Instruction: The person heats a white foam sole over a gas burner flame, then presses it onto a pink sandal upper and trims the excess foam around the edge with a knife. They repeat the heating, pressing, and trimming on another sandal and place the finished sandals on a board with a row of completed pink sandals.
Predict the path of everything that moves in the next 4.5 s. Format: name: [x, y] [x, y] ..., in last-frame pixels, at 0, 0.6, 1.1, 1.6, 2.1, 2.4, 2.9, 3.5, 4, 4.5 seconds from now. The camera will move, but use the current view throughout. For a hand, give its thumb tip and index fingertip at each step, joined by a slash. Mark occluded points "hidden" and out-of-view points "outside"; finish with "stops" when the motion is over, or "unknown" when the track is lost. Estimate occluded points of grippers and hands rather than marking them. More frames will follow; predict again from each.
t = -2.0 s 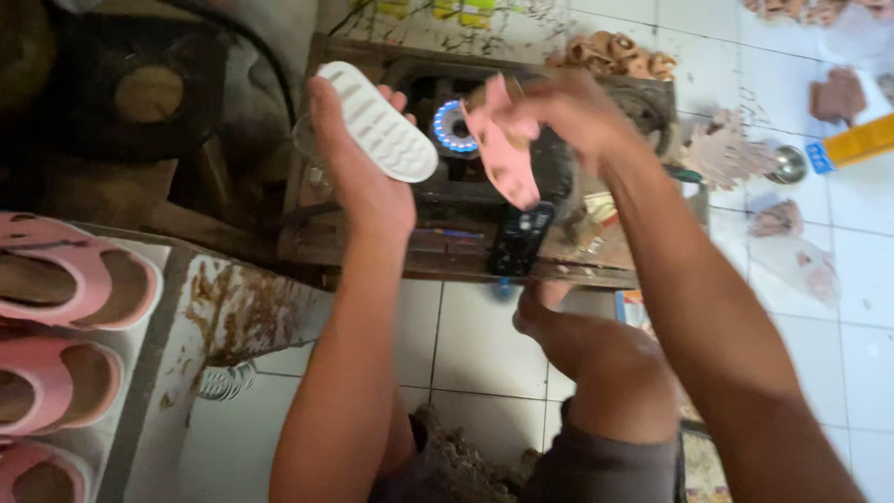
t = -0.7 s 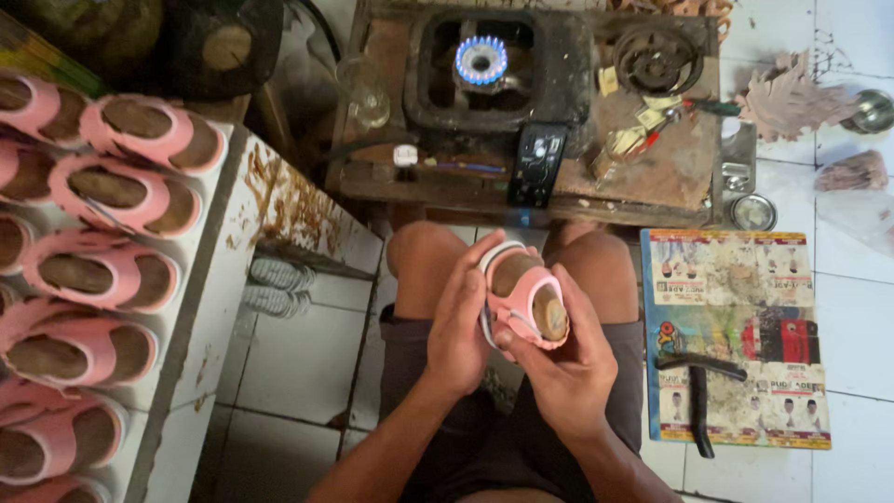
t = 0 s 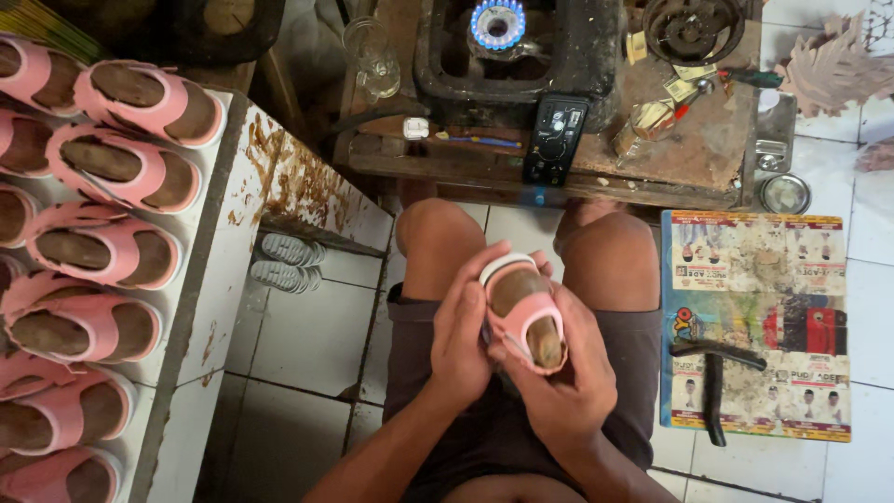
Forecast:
white foam sole: [506, 279] [495, 306] [484, 321] [468, 334] [498, 351] [545, 373] [526, 422] [524, 411] [523, 415] [526, 429]
pink sandal upper on a last: [527, 316] [510, 344] [502, 359] [492, 366] [528, 384] [552, 433] [542, 459] [533, 458] [528, 460] [527, 466]
left hand: [470, 281]/[505, 244] [449, 323]/[486, 278] [440, 338]/[481, 296] [432, 346]/[466, 306] [454, 317]/[495, 301] [497, 427]/[533, 364] [508, 415]/[545, 404] [501, 413]/[525, 411] [494, 420]/[520, 422] [519, 477]/[527, 433]
right hand: [496, 341]/[557, 286] [476, 372]/[543, 322] [467, 383]/[535, 335] [457, 389]/[512, 329] [505, 406]/[546, 352] [568, 446]/[551, 433] [561, 465]/[567, 417] [541, 450]/[555, 410] [534, 453]/[549, 414] [527, 467]/[559, 399]

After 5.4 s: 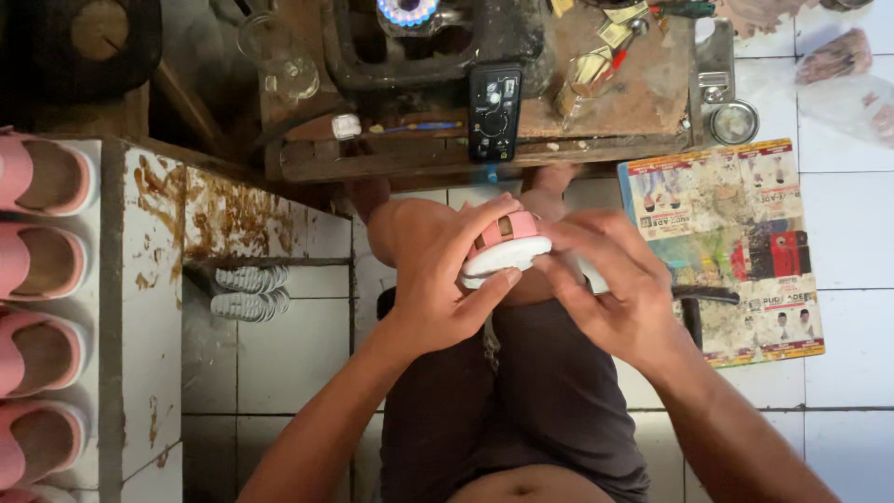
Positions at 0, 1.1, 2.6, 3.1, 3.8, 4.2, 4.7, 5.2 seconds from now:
white foam sole: [506, 260] [520, 312] [540, 349] [539, 335] [518, 318] [520, 314] [525, 321] [528, 319]
pink sandal upper on a last: [503, 232] [494, 322] [537, 397] [511, 343] [493, 328] [494, 322] [498, 327] [501, 327]
black T-shaped metal tool: [694, 307] [694, 307] [694, 307] [693, 318] [610, 299] [620, 330] [638, 357] [649, 397]
left hand: [515, 270]/[506, 203] [491, 340]/[462, 262] [574, 406]/[543, 358] [514, 352]/[507, 289] [484, 311]/[506, 281] [475, 305]/[504, 275] [481, 313]/[504, 275] [475, 296]/[494, 267]
right hand: [546, 261]/[555, 222] [511, 391]/[506, 330] [608, 307]/[620, 253] [671, 293]/[660, 277] [560, 313]/[542, 298] [567, 346]/[547, 326] [586, 370]/[562, 351] [600, 393]/[575, 374]

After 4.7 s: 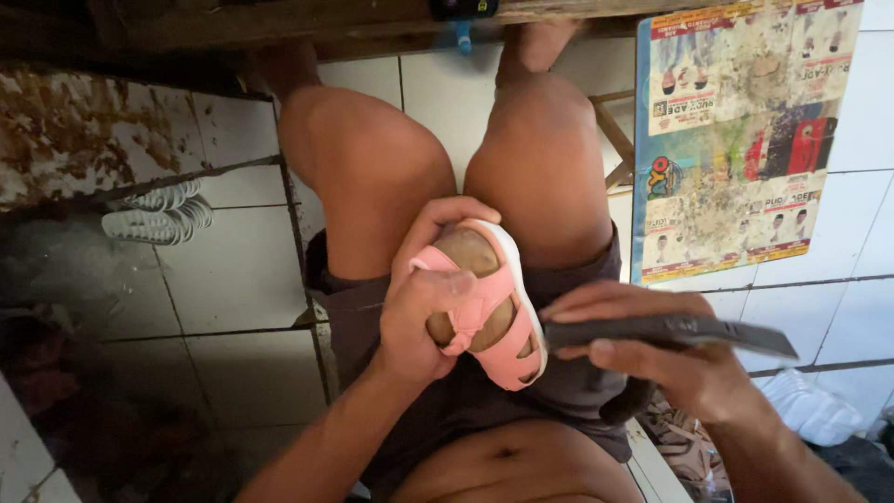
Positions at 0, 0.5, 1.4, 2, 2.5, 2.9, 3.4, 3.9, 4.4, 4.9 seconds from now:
white foam sole: [522, 296] [527, 293] [537, 312] [528, 301] [533, 310] [539, 310] [534, 287] [537, 288] [529, 276] [525, 272]
pink sandal upper on a last: [483, 305] [487, 305] [510, 338] [522, 332] [491, 332] [494, 323] [488, 307] [488, 304] [484, 296] [481, 300]
black T-shaped metal tool: [668, 335] [695, 415] [757, 389] [671, 229] [645, 226] [659, 303] [655, 340] [658, 372] [647, 317] [633, 298]
left hand: [458, 289]/[489, 220] [450, 268]/[475, 210] [537, 386]/[519, 322] [547, 361]/[523, 292] [514, 315]/[506, 283] [496, 291]/[505, 265] [497, 268]/[499, 250] [480, 262]/[494, 243] [491, 272]/[495, 245] [501, 282]/[497, 253]
right hand: [596, 347]/[564, 316] [611, 374]/[577, 341] [653, 317]/[591, 296] [607, 316]/[570, 300] [598, 303]/[558, 276] [596, 343]/[572, 305] [593, 357]/[575, 319] [591, 372]/[577, 334] [580, 340]/[563, 301] [581, 317]/[566, 280]

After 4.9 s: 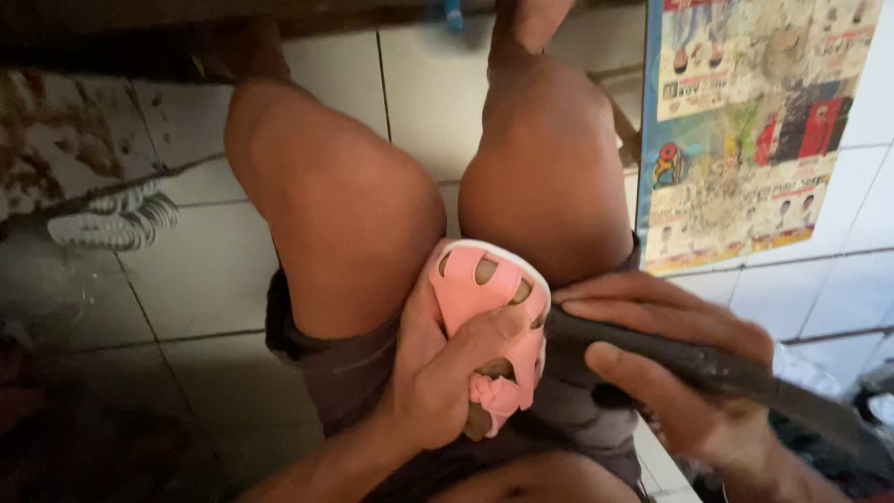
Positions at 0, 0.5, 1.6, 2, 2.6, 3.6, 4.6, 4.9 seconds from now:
white foam sole: [539, 300] [542, 296] [543, 307] [551, 320] [532, 291] [519, 245] [544, 323] [547, 312]
pink sandal upper on a last: [489, 335] [496, 341] [539, 343] [552, 355] [468, 313] [467, 278] [500, 345] [497, 328]
black T-shaped metal tool: [698, 369] [711, 326] [748, 310] [760, 270] [726, 323] [702, 345] [728, 371] [716, 349]
left hand: [512, 315]/[505, 277] [519, 325]/[508, 285] [571, 371]/[540, 312] [569, 372]/[549, 316] [498, 395]/[364, 174] [521, 295]/[403, 204] [476, 343]/[479, 245] [487, 326]/[496, 237]
right hand: [603, 348]/[583, 302] [623, 340]/[588, 302] [646, 345]/[606, 311] [628, 356]/[586, 333] [729, 329]/[649, 271] [636, 345]/[590, 307] [640, 386]/[602, 344] [620, 362]/[586, 328]

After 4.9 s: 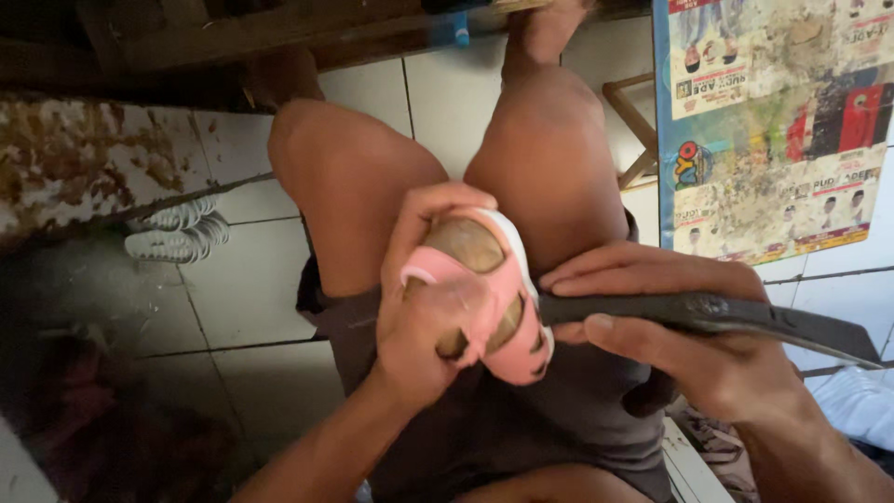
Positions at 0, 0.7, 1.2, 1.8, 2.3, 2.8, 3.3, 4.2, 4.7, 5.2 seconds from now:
white foam sole: [525, 279] [517, 259] [519, 260] [563, 279] [623, 278] [645, 364] [635, 387] [752, 291] [717, 267] [567, 303]
pink sandal upper on a last: [479, 296] [474, 293] [479, 295] [581, 345] [637, 335] [640, 426] [623, 444] [770, 233] [733, 201] [591, 362]
black T-shaped metal tool: [701, 316] [675, 276] [677, 268] [744, 159] outside stops
left hand: [466, 291]/[478, 213] [480, 296]/[494, 219] [485, 307]/[493, 228] [649, 462]/[584, 220] [711, 445]/[636, 223] outside/[677, 335] outside/[689, 404] [772, 339]/[831, 191] [731, 332]/[722, 215] outside/[620, 293]
right hand: [607, 334]/[574, 303] [593, 314]/[562, 277] [589, 293]/[558, 255] [700, 142]/[744, 106] [658, 348]/[738, 217] outside/[750, 269] outside/[613, 327] [750, 274]/[774, 169] [721, 285]/[766, 148] [564, 344]/[663, 332]

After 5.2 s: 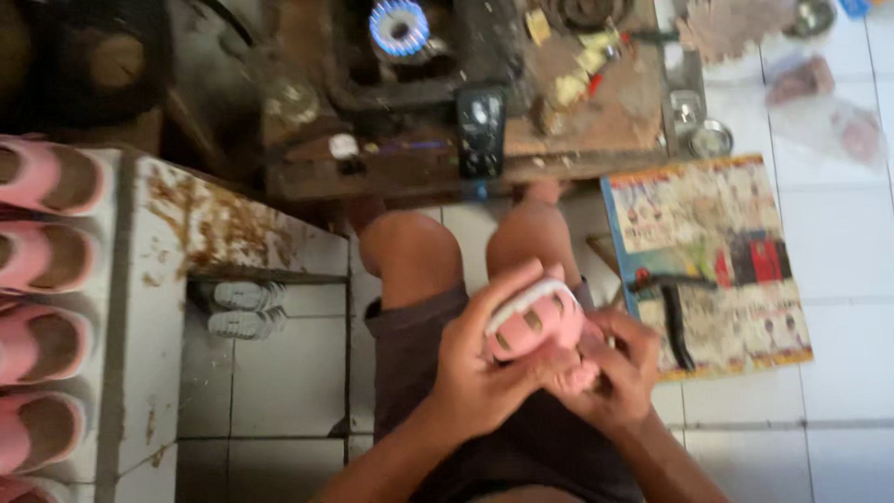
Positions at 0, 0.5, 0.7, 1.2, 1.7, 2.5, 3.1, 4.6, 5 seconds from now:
white foam sole: [528, 299] [533, 281] [591, 236] [682, 225] [678, 207] [493, 215] [330, 307] outside outside
pink sandal upper on a last: [542, 333] [526, 320] [618, 243] [698, 223] [693, 216] [450, 233] [302, 329] outside outside
left hand: [572, 361]/[534, 259] [531, 329]/[490, 276] [522, 319]/[467, 247] [490, 292]/[486, 263] [488, 289]/[490, 262] [495, 252]/[436, 184] [326, 326]/[278, 249] outside outside
right hand: [539, 362]/[588, 336] [540, 354]/[575, 317] [623, 274]/[646, 247] [683, 221]/[753, 208] [705, 212]/[672, 209] [513, 321]/[522, 271] [414, 310]/[369, 276] [382, 266]/[375, 253] [200, 476]/outside

